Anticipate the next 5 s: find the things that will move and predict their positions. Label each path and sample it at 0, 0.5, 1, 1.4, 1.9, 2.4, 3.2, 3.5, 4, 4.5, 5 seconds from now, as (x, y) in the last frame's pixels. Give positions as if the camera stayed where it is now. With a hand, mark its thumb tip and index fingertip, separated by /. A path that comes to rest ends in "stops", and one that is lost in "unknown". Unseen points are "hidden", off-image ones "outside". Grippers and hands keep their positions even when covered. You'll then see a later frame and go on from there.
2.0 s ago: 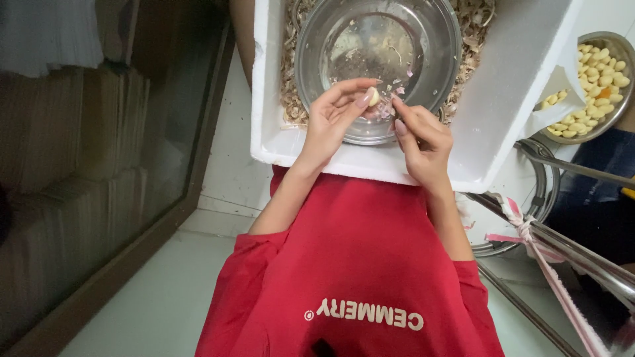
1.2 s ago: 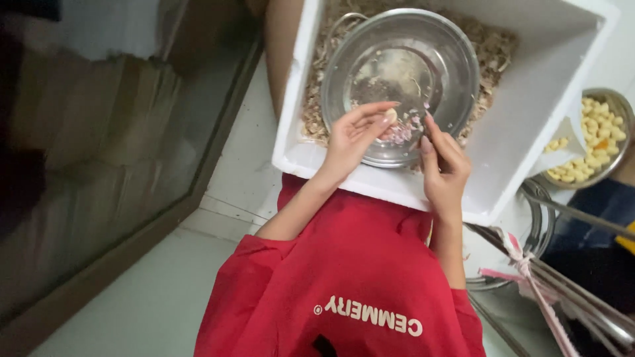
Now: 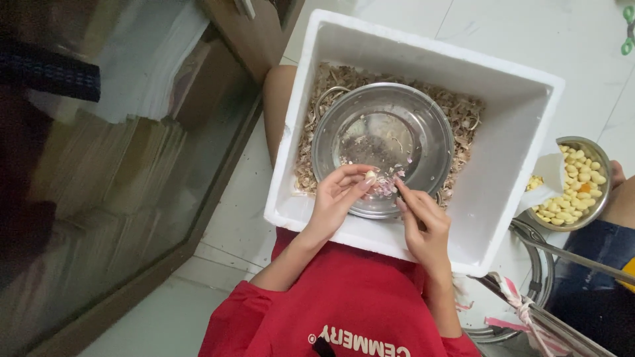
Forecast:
pale garlic clove: (370, 176) (375, 180) (380, 188) (382, 193) (381, 195) (381, 193) (382, 193) (379, 184) (414, 131) (406, 150) (407, 150)
small metal knife: (399, 192) (402, 194) (391, 199) (390, 205) (390, 206) (389, 205) (393, 204) (405, 197) (430, 145) (411, 167) (412, 163)
left hand: (371, 181)/(371, 167) (374, 183)/(374, 162) (374, 183)/(387, 179) (378, 189)/(388, 182) (380, 190)/(388, 184) (379, 191)/(387, 185) (381, 190)/(386, 182) (378, 182)/(384, 173) (408, 131)/(422, 119) (405, 144)/(417, 138) (404, 147)/(415, 140)
right hand: (399, 200)/(397, 182) (400, 199)/(401, 180) (393, 209)/(392, 190) (393, 210)/(388, 195) (394, 208)/(388, 197) (393, 210)/(388, 196) (397, 205)/(392, 189) (407, 204)/(405, 182) (432, 155)/(447, 121) (414, 170)/(413, 151) (416, 168)/(415, 150)

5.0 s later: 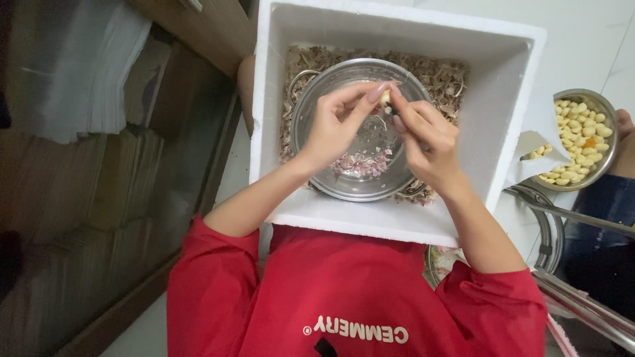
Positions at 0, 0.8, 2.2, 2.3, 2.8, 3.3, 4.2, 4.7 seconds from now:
pale garlic clove: (384, 96) (378, 102) stops
left hand: (380, 92)/(391, 85) (382, 114)/(388, 89) (379, 117)/(386, 93) (379, 118)/(387, 95) (377, 115)/(387, 91) (379, 114)/(388, 96) (377, 115)/(386, 91) (374, 116)/(386, 95)
right hand: (397, 116)/(392, 94) (398, 117)/(386, 100) (393, 123)/(384, 104) (393, 121)/(384, 105) (391, 123)/(385, 102) (399, 118)/(384, 106) (399, 117)/(388, 103) (405, 116)/(391, 103)

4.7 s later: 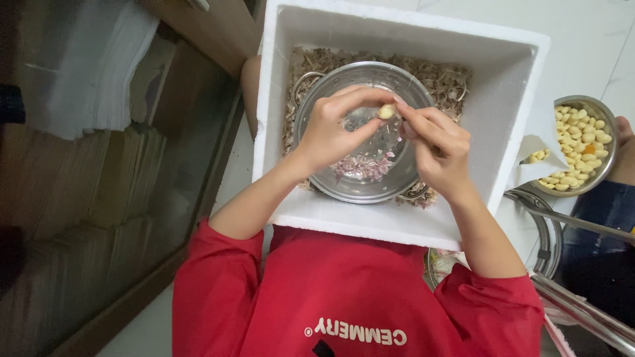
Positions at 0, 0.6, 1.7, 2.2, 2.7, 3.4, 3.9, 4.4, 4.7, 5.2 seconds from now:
right hand: (412, 121)/(399, 107) (411, 121)/(400, 106) (413, 116)/(409, 94) (402, 125)/(399, 102) (398, 128)/(392, 109) stops

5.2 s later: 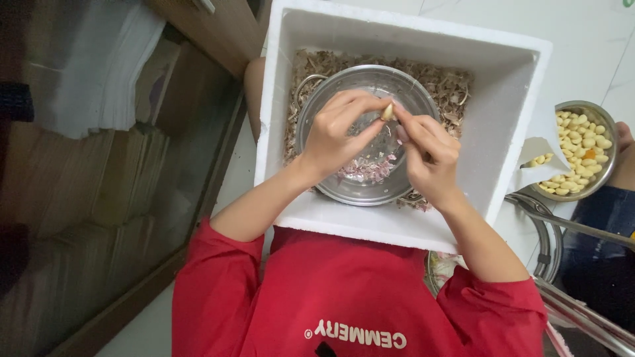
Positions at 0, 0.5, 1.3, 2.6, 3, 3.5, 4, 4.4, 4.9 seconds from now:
left hand: (382, 117)/(387, 105) (384, 121)/(389, 104) (385, 119)/(390, 103) (384, 122)/(389, 105) (388, 119)/(394, 102) (383, 120)/(394, 96) (383, 119)/(395, 91) (383, 118)/(394, 93) (384, 120)/(397, 96)
right hand: (401, 126)/(394, 109) (406, 123)/(400, 103) (398, 128)/(396, 105) (403, 126)/(397, 107) (407, 124)/(402, 104) (410, 124)/(405, 104) (410, 123)/(408, 100) (406, 126)/(403, 103) (401, 128)/(400, 104)

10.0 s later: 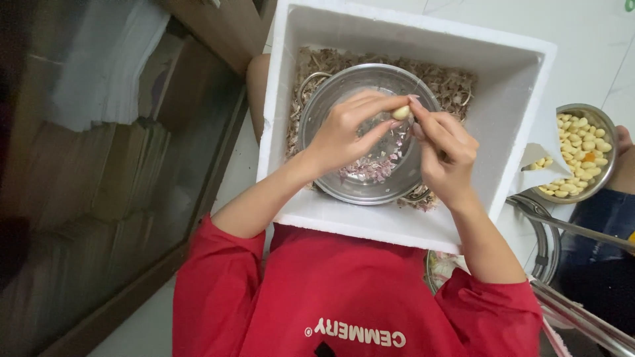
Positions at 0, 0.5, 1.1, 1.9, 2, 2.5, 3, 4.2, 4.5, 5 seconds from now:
small metal knife: (414, 121) (412, 119) (419, 116) (414, 119) (410, 123) (415, 118) (405, 130) (401, 130) (403, 132) (408, 130)
left hand: (391, 122)/(408, 98) (392, 122)/(405, 103) (387, 117)/(403, 100) (388, 121)/(402, 101) (388, 122)/(401, 102) (389, 124)/(400, 107) (386, 121)/(395, 110) (389, 118)/(396, 115) stops
right hand: (419, 122)/(413, 104) (418, 123)/(410, 106) (421, 121)/(420, 100) (417, 124)/(418, 98) (412, 126)/(414, 100) (418, 124)/(415, 102) (404, 133)/(404, 112) (403, 136)/(400, 118) (403, 134)/(401, 118) (415, 134)/(411, 117)

